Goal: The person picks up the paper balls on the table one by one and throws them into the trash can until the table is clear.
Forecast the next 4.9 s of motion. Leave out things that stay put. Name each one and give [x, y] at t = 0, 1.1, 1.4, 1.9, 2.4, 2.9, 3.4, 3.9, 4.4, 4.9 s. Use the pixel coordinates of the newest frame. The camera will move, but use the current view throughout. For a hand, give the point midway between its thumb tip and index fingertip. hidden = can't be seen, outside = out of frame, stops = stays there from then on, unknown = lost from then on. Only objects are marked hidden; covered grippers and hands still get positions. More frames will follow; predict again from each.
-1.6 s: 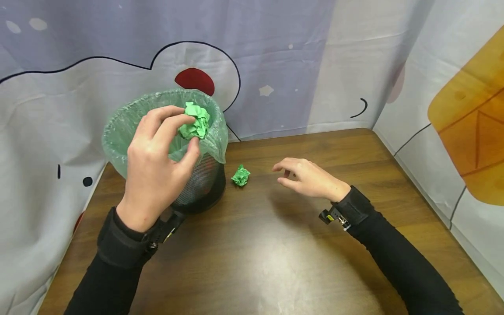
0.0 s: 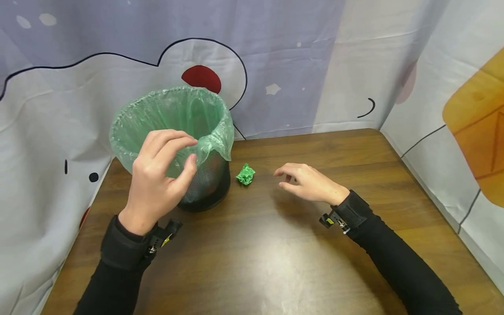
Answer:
crumpled green paper ball: [246, 175] [246, 175] [246, 175] [246, 175] [246, 175] [246, 175] [246, 175] [246, 179] [252, 179] [259, 169]
left hand: [192, 148] [226, 193] [229, 196] [232, 198] [235, 200] stops
right hand: [274, 180] [271, 179] [268, 178] [263, 174] [254, 171] [245, 171] [241, 175] [243, 180] [249, 179] [258, 170]

